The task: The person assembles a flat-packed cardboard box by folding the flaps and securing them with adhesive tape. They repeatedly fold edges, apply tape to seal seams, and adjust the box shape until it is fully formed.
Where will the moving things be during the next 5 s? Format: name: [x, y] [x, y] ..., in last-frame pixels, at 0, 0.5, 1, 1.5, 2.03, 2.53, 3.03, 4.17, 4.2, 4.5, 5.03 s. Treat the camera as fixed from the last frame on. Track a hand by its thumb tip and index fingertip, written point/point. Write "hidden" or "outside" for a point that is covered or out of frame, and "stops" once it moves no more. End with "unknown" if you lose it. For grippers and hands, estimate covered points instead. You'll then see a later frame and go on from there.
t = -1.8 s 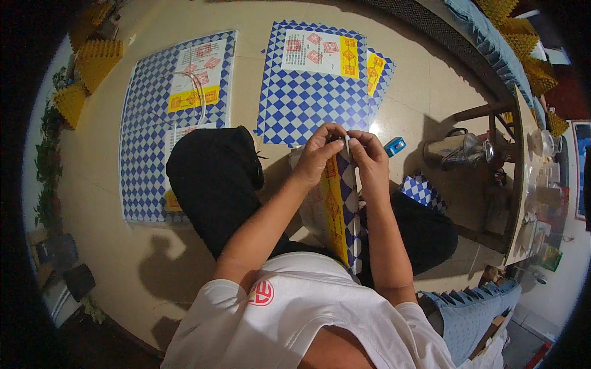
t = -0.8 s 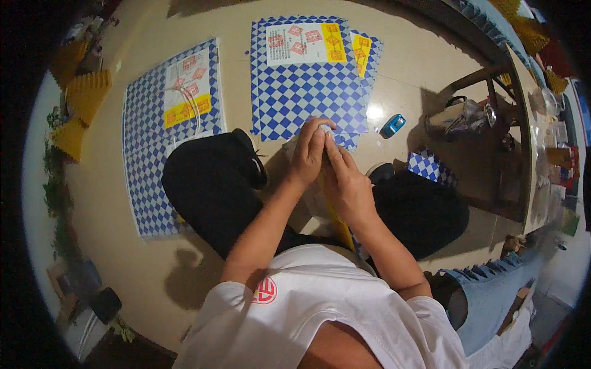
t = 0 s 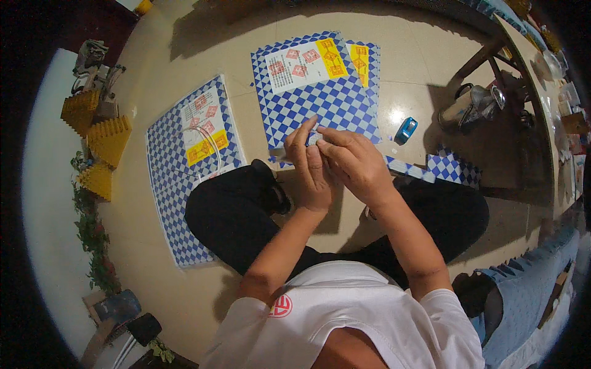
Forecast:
blue-and-white checkered cardboard box: [356, 168] [385, 168] [373, 165] [364, 163] [380, 161] [362, 152] [351, 154] [323, 134] stops
left hand: [310, 147]/[312, 122] [316, 145]/[326, 132] [324, 149]/[333, 138] [322, 156]/[320, 134] [317, 155]/[321, 138] [308, 146]/[313, 132] [293, 148]/[296, 135] [249, 148]/[252, 134] [248, 148]/[251, 135] stops
right hand: [328, 157]/[323, 142] [338, 160]/[331, 148] [357, 161]/[348, 150] [355, 164]/[342, 151] [347, 162]/[334, 151] [416, 148]/[417, 139] [406, 147]/[405, 140] [405, 140]/[407, 141] [405, 138]/[405, 140] stops

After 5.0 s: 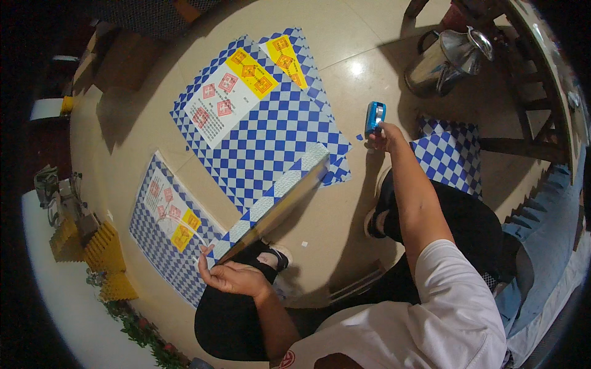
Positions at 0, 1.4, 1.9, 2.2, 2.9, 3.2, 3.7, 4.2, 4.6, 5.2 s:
blue-and-white checkered cardboard box: [275, 205] [281, 208] [271, 223] [262, 229] [261, 230] [262, 230] [264, 225] [258, 237] [253, 235] [221, 253]
left hand: [208, 268]/[200, 254] [219, 258]/[211, 244] [225, 251]/[217, 239] [225, 251]/[217, 240] [229, 248]/[219, 241] [230, 249]/[221, 240] [228, 249]/[220, 240] [230, 249]/[222, 240] [226, 250]/[209, 237] [266, 231]/[248, 227]
right hand: [380, 122]/[376, 127] [379, 124]/[379, 129] [293, 218]/[296, 218] [272, 213]/[283, 221] [271, 202]/[287, 211] [282, 211]/[289, 211] [282, 205]/[293, 212] [290, 214]/[262, 214] [279, 210]/[249, 206] [301, 199]/[293, 183]

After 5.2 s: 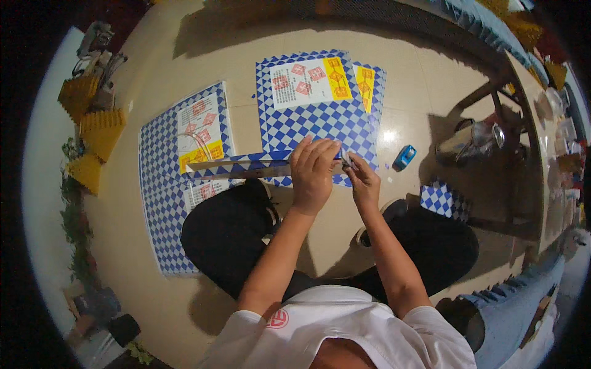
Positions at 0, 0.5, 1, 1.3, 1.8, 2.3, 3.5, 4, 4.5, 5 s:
blue-and-white checkered cardboard box: [270, 168] [294, 170] [303, 155] [303, 155] [323, 150] [349, 233] [322, 229] [329, 210] [335, 203] [338, 202]
left hand: [339, 158]/[338, 143] [364, 169]/[370, 157] [357, 168]/[361, 158] [358, 165]/[363, 155] [359, 145]/[368, 136] [364, 167]/[368, 162] [315, 165]/[313, 165] [305, 167]/[310, 168] [309, 170]/[313, 169] [311, 169]/[313, 171]
right hand: [346, 170]/[349, 155] [361, 175]/[369, 156] [356, 176]/[367, 159] [359, 170]/[365, 158] [362, 158]/[372, 149] [368, 192]/[372, 182] [338, 166]/[333, 158] [400, 168]/[404, 168] [403, 166]/[400, 167] [396, 172]/[394, 174]

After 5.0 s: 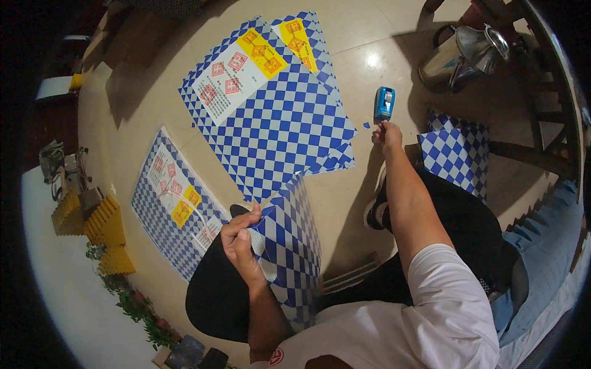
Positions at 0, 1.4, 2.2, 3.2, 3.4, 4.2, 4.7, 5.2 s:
blue-and-white checkered cardboard box: [290, 247] [288, 285] [290, 282] [291, 274] [295, 265] [290, 280] [293, 282] [219, 276]
left hand: [241, 231]/[249, 224] [267, 216]/[273, 211] [283, 222]/[271, 205] [276, 223]/[255, 194] [278, 226]/[283, 207] [262, 223]/[256, 201] [264, 229]/[273, 210] [316, 274]/[257, 291]
right hand: [383, 121]/[382, 124] [272, 222]/[260, 220] [272, 211]/[256, 214] [275, 209]/[250, 190] [278, 196]/[265, 172] [291, 235]/[271, 213] [300, 218]/[299, 199] [305, 280]/[255, 225]

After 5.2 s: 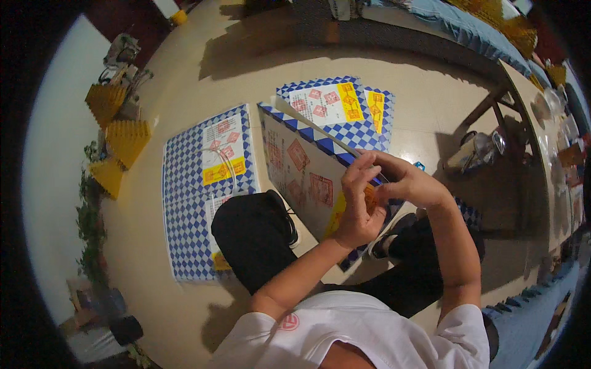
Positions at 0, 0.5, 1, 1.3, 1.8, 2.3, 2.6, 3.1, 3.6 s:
blue-and-white checkered cardboard box: [314, 175] [317, 184] [329, 206] [329, 196] [333, 193] [336, 218] [336, 229] [344, 230] [350, 228]
left hand: [381, 199]/[372, 165] [252, 147]/[245, 141] [293, 163]/[294, 161] [315, 172]/[312, 164] [363, 235]/[362, 205] [328, 201]/[313, 181] [312, 171]/[296, 158] [315, 175]/[307, 161] [305, 173]/[312, 161]
right hand: [379, 193]/[361, 155] [384, 226]/[373, 194] [363, 241]/[354, 209] [349, 228]/[347, 195] [361, 241]/[372, 205] [367, 250]/[358, 230] [361, 252]/[361, 244] [383, 242]/[377, 225] [355, 192]/[335, 166]

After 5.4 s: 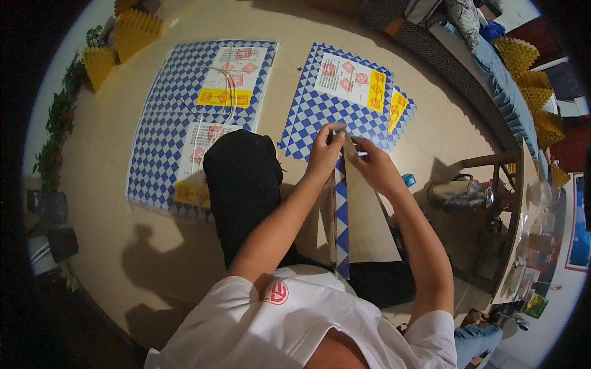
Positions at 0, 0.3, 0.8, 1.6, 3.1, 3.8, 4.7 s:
blue-and-white checkered cardboard box: [356, 212] [351, 209] [350, 207] [347, 214] [353, 218] [351, 199] [349, 169]
left hand: [342, 134]/[343, 127] [326, 125]/[332, 121] [327, 124]/[336, 121] [333, 126]/[332, 126] [342, 136]/[346, 133] [326, 127]/[338, 121] [304, 114]/[308, 110]
right hand: [349, 154]/[352, 139] [348, 193]/[354, 161] [373, 246]/[381, 213] [339, 126]/[345, 127] [349, 136]/[350, 136] [373, 245]/[379, 220] [389, 191]/[394, 185]

